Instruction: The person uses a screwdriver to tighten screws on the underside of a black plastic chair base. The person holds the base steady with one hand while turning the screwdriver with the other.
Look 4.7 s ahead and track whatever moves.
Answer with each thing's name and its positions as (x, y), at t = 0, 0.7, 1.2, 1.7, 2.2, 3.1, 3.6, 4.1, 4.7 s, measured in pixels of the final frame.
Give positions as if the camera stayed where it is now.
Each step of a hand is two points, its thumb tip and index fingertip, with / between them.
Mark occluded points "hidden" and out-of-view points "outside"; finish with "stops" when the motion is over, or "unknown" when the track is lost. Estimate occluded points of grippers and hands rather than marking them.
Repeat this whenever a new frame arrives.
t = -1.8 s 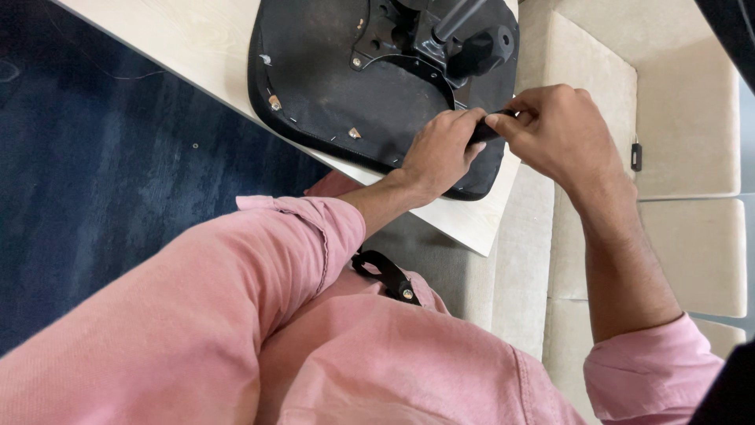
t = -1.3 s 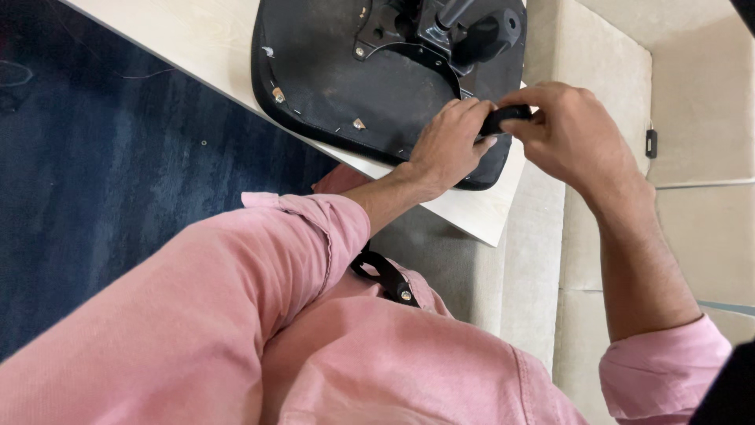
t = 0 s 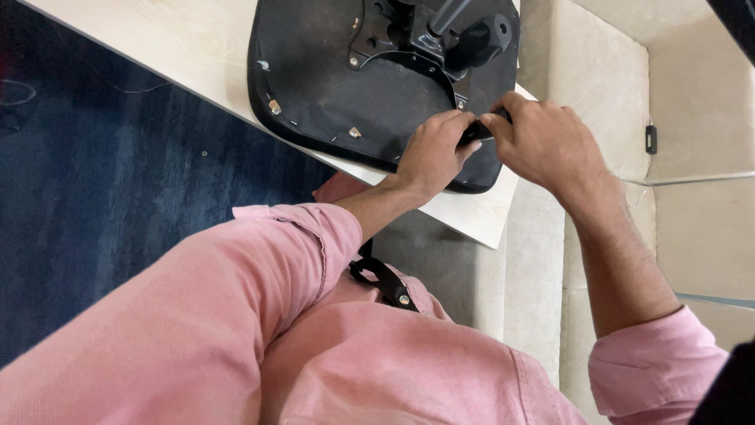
black-handled screwdriver: (478, 130) (474, 140) (465, 141) (465, 134) (472, 132) (465, 138) (465, 139) (475, 157) (467, 154)
left hand: (480, 144)/(476, 127) (478, 154)/(480, 138) (431, 158)/(427, 156) (437, 157)/(425, 162) (437, 158)/(427, 159) (421, 159)/(424, 157) (421, 164)/(423, 159) (416, 168)/(422, 160) (434, 167)/(422, 163)
right hand: (494, 119)/(505, 118) (494, 135)/(520, 130) (479, 125)/(519, 140) (478, 112)/(500, 113) (489, 132)/(501, 96) (473, 121)/(508, 145) (486, 147)/(484, 110) (497, 174)/(502, 152) (475, 145)/(500, 170)

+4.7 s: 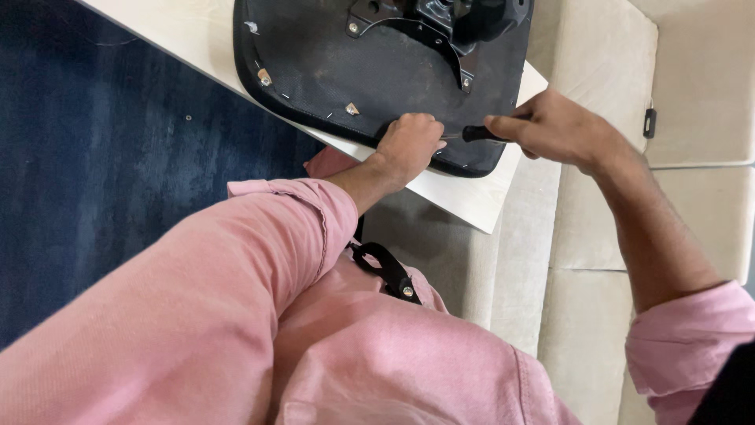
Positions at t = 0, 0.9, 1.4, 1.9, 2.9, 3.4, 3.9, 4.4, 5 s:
black-handled screwdriver: (479, 133) (478, 122) (467, 124) (478, 116) (480, 118) (475, 126) (473, 123) (470, 116) (470, 114)
right hand: (489, 125)/(513, 152) (483, 108)/(516, 135) (501, 124)/(470, 126) (520, 114)/(501, 103) (513, 74)/(530, 114) (491, 144)/(481, 111) (491, 124)/(485, 113) (473, 93)/(477, 109) (532, 35)/(502, 89)

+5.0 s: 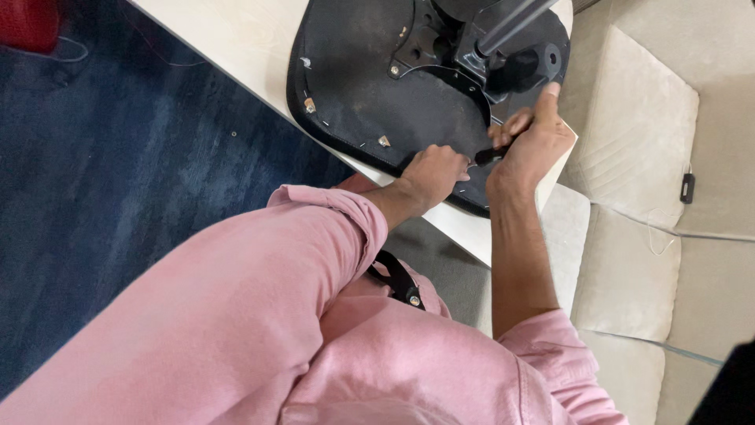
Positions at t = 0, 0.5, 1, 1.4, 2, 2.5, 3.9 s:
black-handled screwdriver: (490, 155) (491, 160) (495, 155) (493, 150) (499, 148) (502, 154) (511, 175)
left hand: (469, 176)/(456, 172) (465, 175)/(468, 173) (457, 173)/(455, 176) (454, 169)/(450, 174) (458, 168)/(453, 173) (457, 171)/(457, 174) (457, 187)/(456, 181)
right hand: (553, 88)/(522, 135) (543, 94)/(525, 149) (571, 82)/(544, 137) (542, 96)/(520, 122) (529, 131)/(541, 105) (532, 134)/(542, 128) (551, 163)/(568, 151)

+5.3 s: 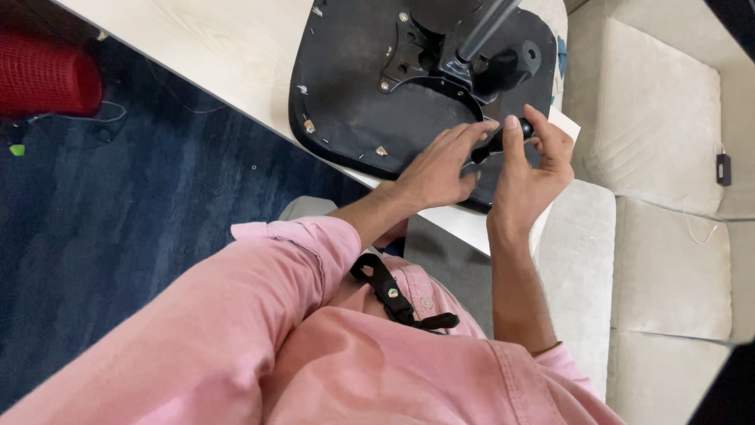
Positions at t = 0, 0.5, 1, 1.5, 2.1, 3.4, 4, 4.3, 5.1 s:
black-handled screwdriver: (487, 148) (493, 147) (486, 151) (488, 151) (496, 150) (492, 148) (491, 148) (492, 165) (477, 156)
left hand: (473, 177)/(490, 123) (494, 170)/(491, 140) (489, 172)/(486, 146) (491, 169)/(496, 141) (491, 164)/(496, 140) (498, 171)/(497, 138) (496, 170)/(493, 143) (494, 179)/(500, 159) (487, 169)/(487, 138)
right hand: (511, 126)/(526, 110) (513, 135)/(521, 120) (505, 140)/(523, 121) (515, 142)/(530, 122) (529, 138)/(531, 117) (525, 132)/(539, 116) (524, 135)/(534, 114) (503, 133)/(526, 110) (480, 147)/(495, 126)

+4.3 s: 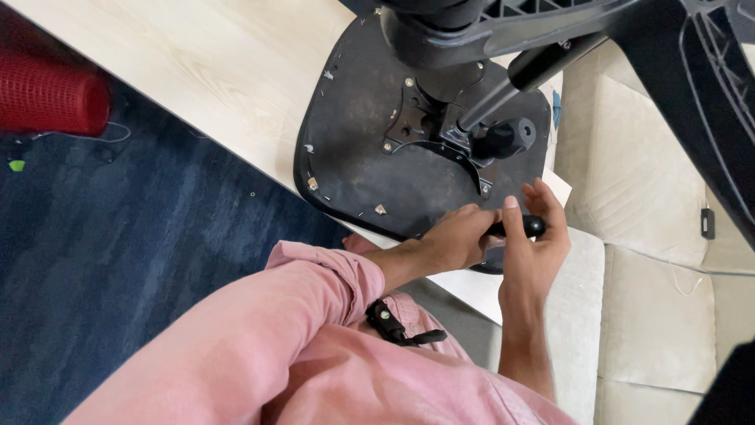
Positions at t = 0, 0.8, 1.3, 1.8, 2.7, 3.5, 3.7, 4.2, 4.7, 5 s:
black-handled screwdriver: (498, 229) (484, 221) (487, 223) (485, 226) (481, 237) (479, 218) (482, 222) (486, 223) stops
left hand: (499, 241)/(505, 221) (492, 233)/(494, 204) (491, 240)/(493, 209) (489, 238)/(489, 216) (482, 255)/(488, 222) (478, 233)/(489, 212) (485, 242)/(498, 215) (489, 238)/(494, 214) (489, 247)/(490, 222) (482, 239)/(488, 225)
right hand: (510, 204)/(533, 183) (487, 215)/(502, 194) (494, 221)/(508, 200) (497, 219)/(509, 206) (495, 228)/(507, 211) (490, 227)/(506, 202) (495, 230)/(510, 206) (507, 226)/(514, 206) (513, 217)/(527, 215) (514, 229)/(524, 207)

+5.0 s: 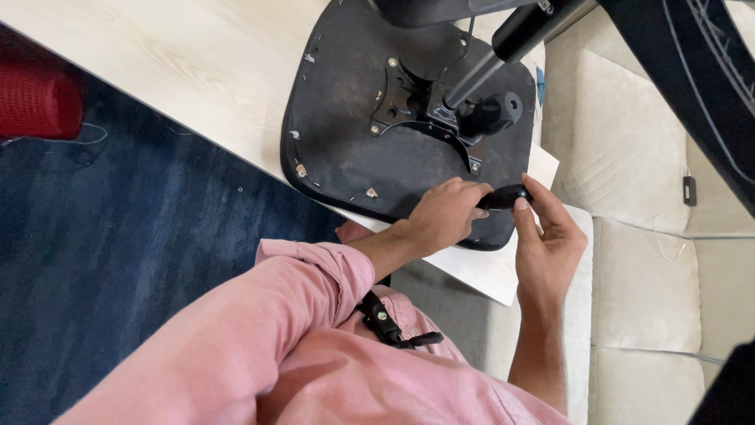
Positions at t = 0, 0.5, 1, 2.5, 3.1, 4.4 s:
right hand: (518, 202)/(527, 179) (514, 202)/(528, 185) (508, 185)/(525, 186) (520, 196)/(534, 174) (523, 187)/(525, 164) (511, 210)/(514, 188)

